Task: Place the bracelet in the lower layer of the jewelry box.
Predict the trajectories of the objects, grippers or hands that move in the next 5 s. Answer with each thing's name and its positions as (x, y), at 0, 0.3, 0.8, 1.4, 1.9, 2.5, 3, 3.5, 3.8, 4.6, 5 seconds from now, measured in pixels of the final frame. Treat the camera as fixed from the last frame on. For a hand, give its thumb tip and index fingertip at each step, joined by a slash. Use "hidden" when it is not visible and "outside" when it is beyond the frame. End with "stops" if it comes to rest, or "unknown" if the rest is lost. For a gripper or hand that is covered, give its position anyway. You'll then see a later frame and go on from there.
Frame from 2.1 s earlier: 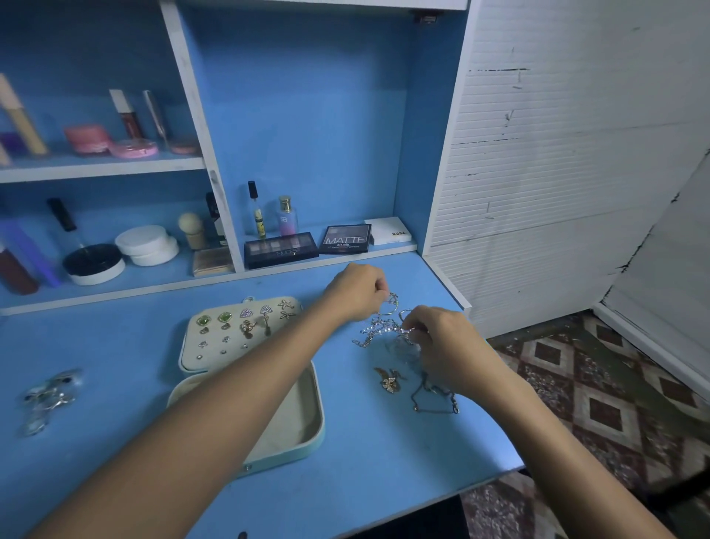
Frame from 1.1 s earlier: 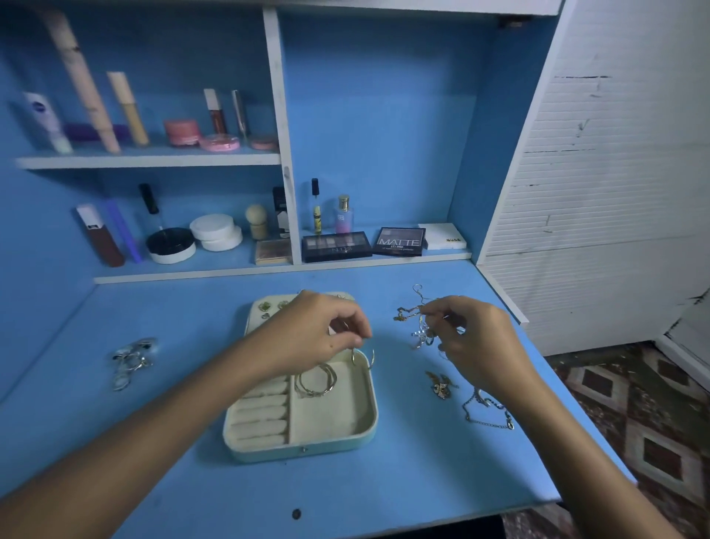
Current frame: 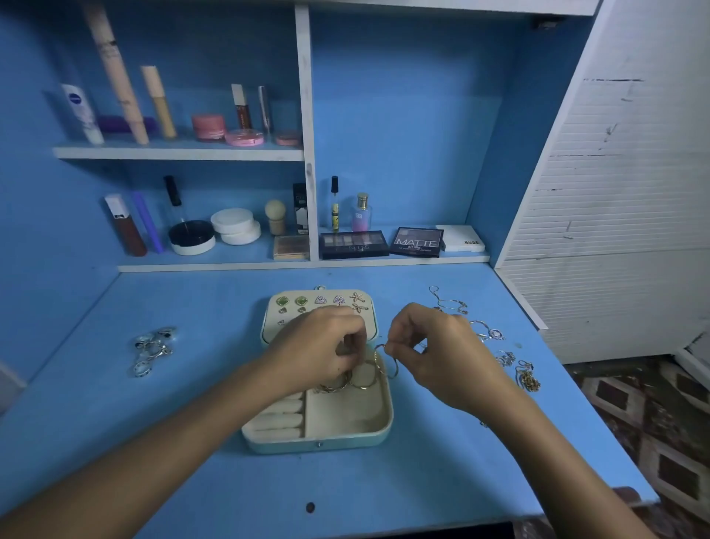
gold hoop bracelet: (386, 360) (366, 367) stops
small silver hoop bracelet: (479, 330) (479, 330) (479, 330) (479, 330) (479, 330) (479, 330) (479, 330) (477, 330) (477, 329) (469, 298) (414, 301)
small silver hoop bracelet: hidden hidden (507, 400) (507, 400) (507, 400) (507, 400) (507, 400) (509, 398) (507, 398) (502, 375) (485, 351)
left hand: (360, 355)/(358, 351) (348, 362)/(351, 348) (348, 389)/(323, 386) (350, 385)/(319, 380) (352, 386)/(321, 380) (412, 317)/(403, 320) (473, 314)/(473, 312) (477, 318)/(480, 316) (475, 316)/(477, 321) (466, 286)/(465, 293) (420, 292)/(427, 298)
right hand: (390, 345)/(395, 346) (379, 348)/(378, 345) (370, 351)/(366, 356) (375, 349)/(373, 350) (367, 354)/(371, 343) (460, 342)/(453, 345) (507, 371)/(497, 375) (512, 382)/(503, 386) (517, 380)/(508, 385) (517, 373)/(508, 369) (497, 339)/(481, 339)

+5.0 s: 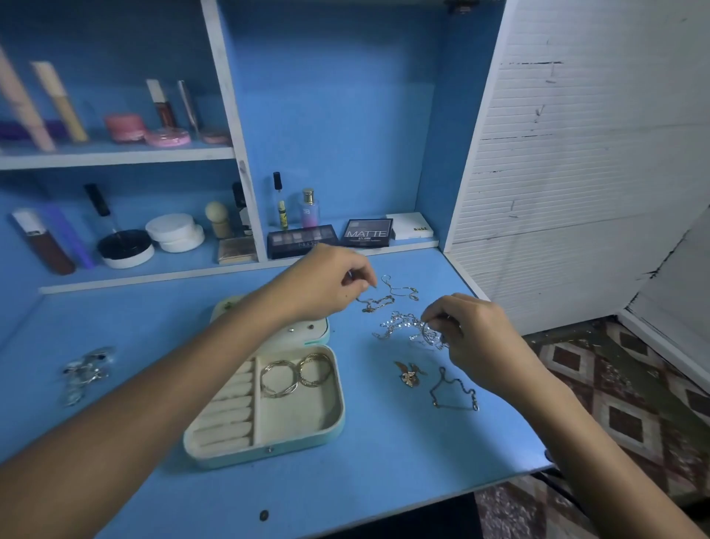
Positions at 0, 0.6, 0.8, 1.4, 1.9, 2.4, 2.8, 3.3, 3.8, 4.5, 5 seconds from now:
small silver hoop bracelet: (362, 292) (311, 403) (319, 406) (318, 405) (322, 402) (325, 397) (325, 397) (325, 397) (325, 397) hidden hidden
small silver hoop bracelet: (432, 335) (366, 330) (356, 341) (319, 399) (323, 398) (325, 396) (325, 396) (325, 396) (325, 396) hidden hidden
cream earring panel of the jewelry box: (280, 327) (280, 327) (280, 327) (280, 327) (280, 327) (280, 327) (280, 327) (266, 318) (256, 308) (262, 378) (274, 380)
left hand: (365, 283)/(372, 288) (307, 390)/(313, 392) (314, 394)/(314, 391) (306, 410)/(287, 403) (302, 402)/(284, 399) (283, 359)/(270, 356) (211, 295)/(220, 291) (219, 295)/(229, 295) (187, 289)/(199, 283) (189, 398)/(196, 387) (201, 355)/(213, 348)
right hand: (443, 321)/(428, 323) (370, 319)/(358, 318) (357, 328)/(347, 328) (327, 376)/(329, 379) (324, 374)/(327, 376) (321, 340)/(319, 342) (324, 283)/(312, 280) (315, 282)/(306, 285) (325, 271)/(312, 281) (330, 362)/(321, 360) (337, 340)/(328, 341)

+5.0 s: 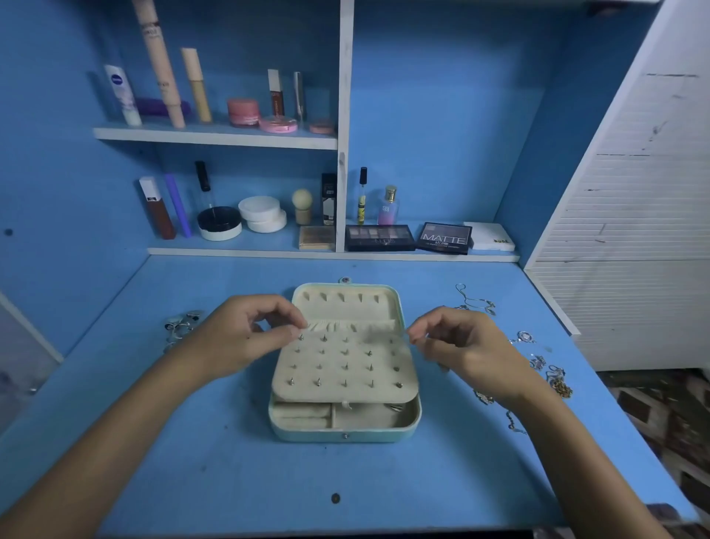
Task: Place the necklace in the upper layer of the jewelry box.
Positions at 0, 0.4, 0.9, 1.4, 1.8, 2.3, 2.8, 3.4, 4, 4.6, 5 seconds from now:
thin silver necklace with dark pendant: (508, 345) (508, 345) (508, 345) (495, 331) (493, 331) (489, 315) (508, 327) (510, 326) (464, 299) (384, 282) (397, 268)
left hand: (297, 333)/(305, 328) (386, 297)/(389, 298) (448, 319)/(450, 319) (460, 332)/(459, 331) (451, 319)/(453, 327) (450, 300)/(449, 308) (433, 296)/(447, 300) (441, 276)/(443, 282) (397, 242)/(406, 248) (355, 189)/(367, 191) (363, 175)/(378, 177)
right hand: (418, 341)/(411, 342) (467, 301)/(460, 298) (491, 315)/(484, 312) (475, 325)/(465, 324) (474, 328)/(465, 330) (465, 318)/(466, 323) (464, 304)/(461, 309) (462, 293)/(459, 287) (453, 240)/(438, 233) (381, 194)/(383, 215) (397, 169)/(397, 188)

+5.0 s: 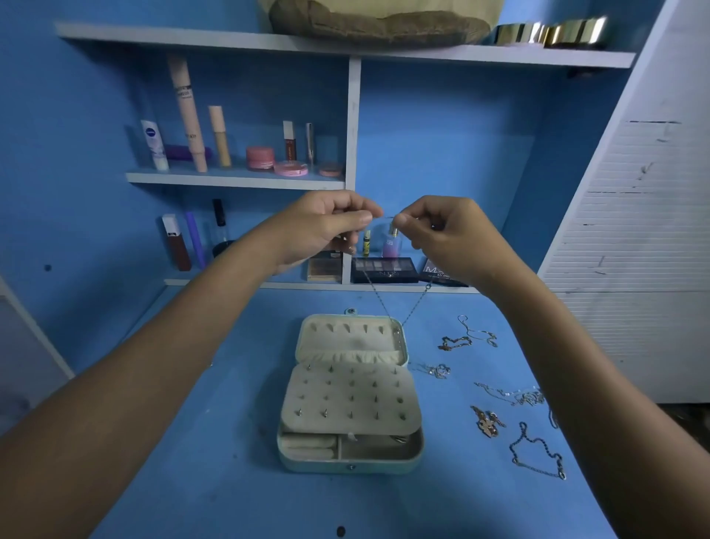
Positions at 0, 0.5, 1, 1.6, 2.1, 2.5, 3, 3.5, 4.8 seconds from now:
thin silver necklace with dark pendant: (397, 312) (445, 311) (421, 305) (424, 306) (416, 313) (389, 311) (366, 343) (364, 350) (365, 350)
left hand: (368, 218)/(382, 219) (412, 204)/(424, 205) (442, 221)/(459, 221) (453, 208)/(472, 206) (438, 202)/(455, 201) (402, 215)/(419, 218) (328, 255)/(341, 256) (304, 310)/(315, 318) (320, 319)/(328, 317)
right hand: (398, 213)/(399, 230) (436, 204)/(437, 215) (441, 316)/(437, 317) (411, 353)/(415, 352) (444, 310)/(446, 299) (388, 267)/(393, 252) (357, 257)/(359, 283) (329, 302)/(340, 312) (358, 311)/(354, 323)

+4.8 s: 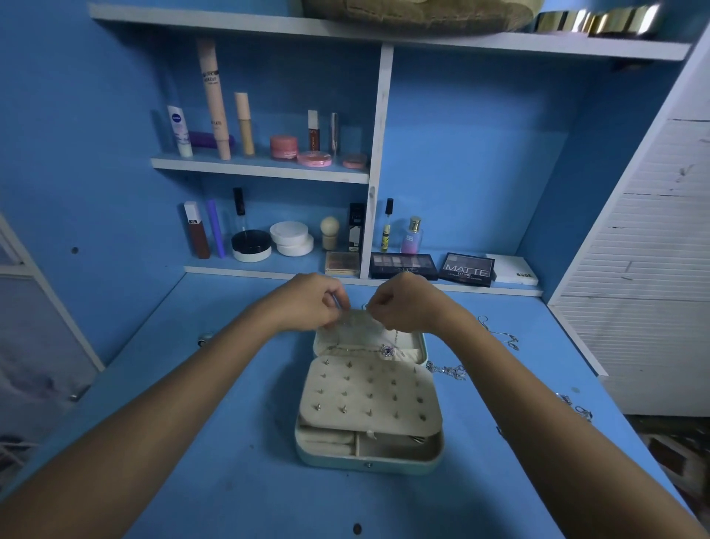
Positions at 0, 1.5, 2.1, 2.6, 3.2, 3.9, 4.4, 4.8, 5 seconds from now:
thin silver necklace with dark pendant: (384, 347) (387, 345) (340, 331) (339, 336) (341, 339) (342, 344) hidden hidden hidden
left hand: (339, 314)/(348, 312) (390, 349)/(396, 342) (355, 303)/(355, 301) (338, 327)/(342, 328) (338, 341)/(342, 339) (332, 332)/(347, 345) (347, 337)/(340, 350) (347, 339)/(347, 348) (348, 339)/(352, 345)
right hand: (378, 307)/(373, 319) (406, 344)/(396, 344) (387, 341)/(382, 341) (380, 346)/(377, 349) stops

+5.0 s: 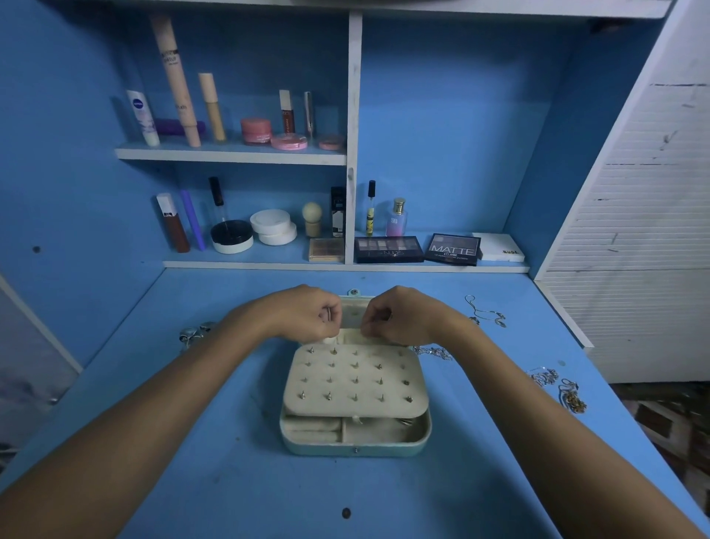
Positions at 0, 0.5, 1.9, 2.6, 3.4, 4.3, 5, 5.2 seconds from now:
thin silver necklace with small pendant: (435, 351) (435, 351) (447, 352) (453, 350) (444, 340) (374, 319) (373, 326) (370, 331)
left hand: (333, 326)/(337, 331) (340, 333)/(339, 335) (421, 339)/(424, 346) (424, 323)/(431, 320) (399, 277)/(399, 292) (366, 228)/(367, 244) (328, 274)/(342, 271) (323, 291)/(326, 289)
right hand: (364, 328)/(364, 331) (380, 326)/(374, 324) (453, 351)/(451, 354) (459, 333)/(456, 335) (459, 284)/(458, 284) (387, 226)/(387, 245) (348, 264)/(353, 277) (346, 279)/(353, 289)

